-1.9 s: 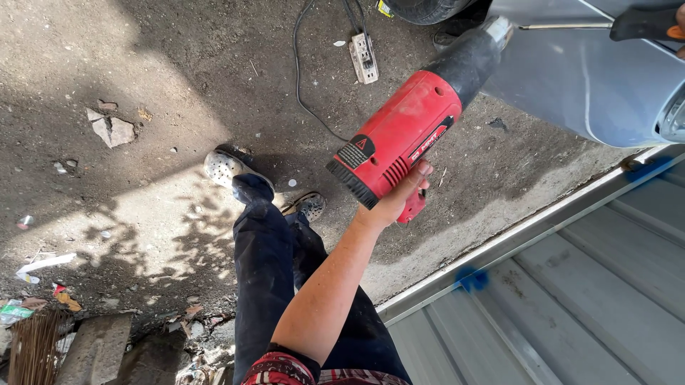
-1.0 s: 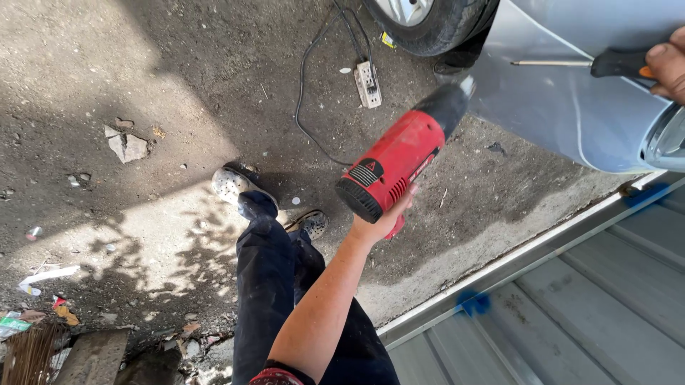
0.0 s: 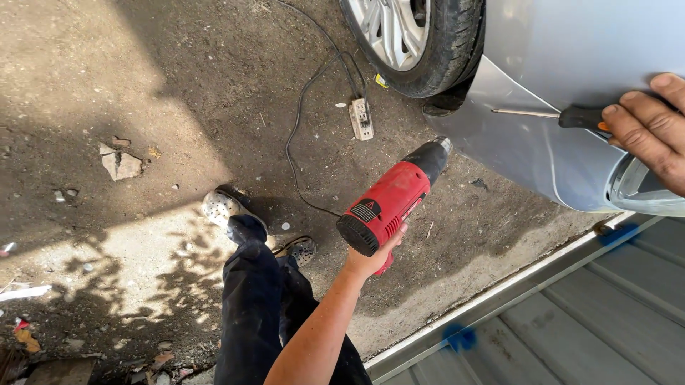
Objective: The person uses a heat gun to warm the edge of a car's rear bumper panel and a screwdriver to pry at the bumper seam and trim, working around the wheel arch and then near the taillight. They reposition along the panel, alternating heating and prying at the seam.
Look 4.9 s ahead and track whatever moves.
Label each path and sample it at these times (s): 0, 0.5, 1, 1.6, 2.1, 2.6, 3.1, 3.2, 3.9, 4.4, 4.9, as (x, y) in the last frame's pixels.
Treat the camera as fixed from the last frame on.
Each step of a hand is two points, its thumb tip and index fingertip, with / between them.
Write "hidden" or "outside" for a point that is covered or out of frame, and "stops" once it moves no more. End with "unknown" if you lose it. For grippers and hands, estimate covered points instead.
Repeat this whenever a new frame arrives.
red and black heat gun: (394, 197) (399, 192) (409, 172) (407, 160) (401, 146) (429, 149) (422, 150) (422, 150) (401, 146) (403, 165) (412, 175)
black and orange screwdriver: (570, 117) (578, 135) (583, 152) (580, 186) (554, 228) (514, 242) (422, 275) (416, 276) (459, 229) (501, 179) (507, 184)
left hand: (404, 230)/(398, 226) (405, 226)/(400, 226) (412, 210)/(407, 203) (405, 193)/(402, 190) (395, 183)/(388, 158) (418, 182)/(415, 171) (416, 177)/(409, 167) (415, 177)/(409, 168) (388, 179)/(385, 173) (398, 201)/(402, 185) (407, 213)/(413, 193)
right hand: (619, 131)/(613, 111) (628, 150)/(618, 131) (625, 173)/(619, 156) (635, 220)/(611, 197) (599, 257)/(587, 244) (532, 273)/(541, 262) (437, 294)/(449, 278) (432, 295)/(442, 277) (486, 227)/(474, 205) (515, 178)/(504, 161) (520, 184)/(511, 169)

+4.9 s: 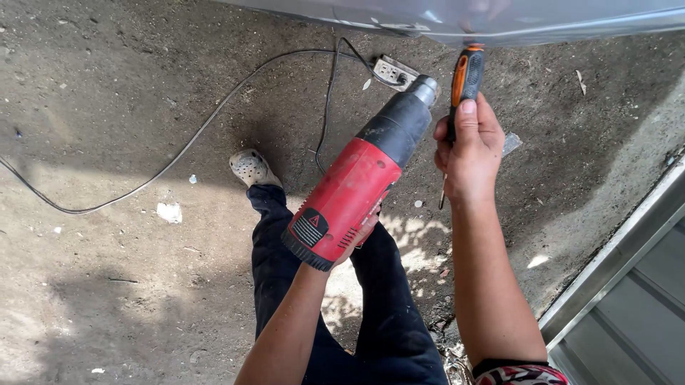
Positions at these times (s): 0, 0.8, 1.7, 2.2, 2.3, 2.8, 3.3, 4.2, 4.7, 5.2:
red and black heat gun: (355, 182) (354, 184) (333, 174) (345, 195) (381, 214) (380, 203) (333, 214) (304, 204) (321, 200) (333, 190)
black and orange screwdriver: (459, 110) (456, 119) (470, 112) (463, 117) (466, 116) (459, 99) (474, 97) (464, 141) (480, 102) (463, 99)
left hand: (375, 219)/(373, 194) (368, 217)/(358, 195) (343, 209)/(341, 194) (324, 206)/(338, 208) (335, 201)/(349, 199) (373, 219)/(361, 197) (338, 238)/(313, 210) (307, 226)/(291, 208) (323, 214)/(315, 207) (335, 205)/(331, 201)
right hand: (469, 101)/(457, 86) (473, 105)/(454, 105) (486, 104)/(466, 80) (482, 108)/(458, 83) (484, 105)/(461, 79) (476, 90)/(457, 60) (487, 87)/(472, 55) (471, 91)/(453, 89) (482, 85)/(496, 58) (461, 89)/(466, 58)

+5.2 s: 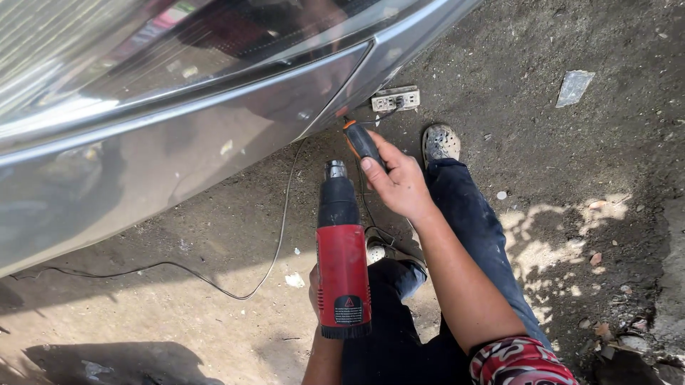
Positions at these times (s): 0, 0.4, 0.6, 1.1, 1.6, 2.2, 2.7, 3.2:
red and black heat gun: (342, 255) (339, 262) (340, 276) (340, 253) (308, 225) (314, 236) (293, 273) (362, 246)
black and orange screwdriver: (374, 163) (364, 159) (372, 158) (384, 168) (420, 215) (430, 245) (462, 247) (480, 291)
left hand: (346, 266)/(345, 263) (348, 267)/(345, 262) (344, 269)/(341, 262) (343, 269)/(343, 257) (319, 250)/(326, 237) (316, 262)/(324, 251) (300, 306)/(308, 282) (362, 277)/(354, 257)
right hand: (361, 162)/(362, 131) (353, 157)/(355, 126) (361, 152)/(363, 123) (374, 167)/(375, 140) (417, 205)/(411, 205) (418, 241)/(423, 229) (450, 242)/(455, 233) (464, 294)/(474, 286)

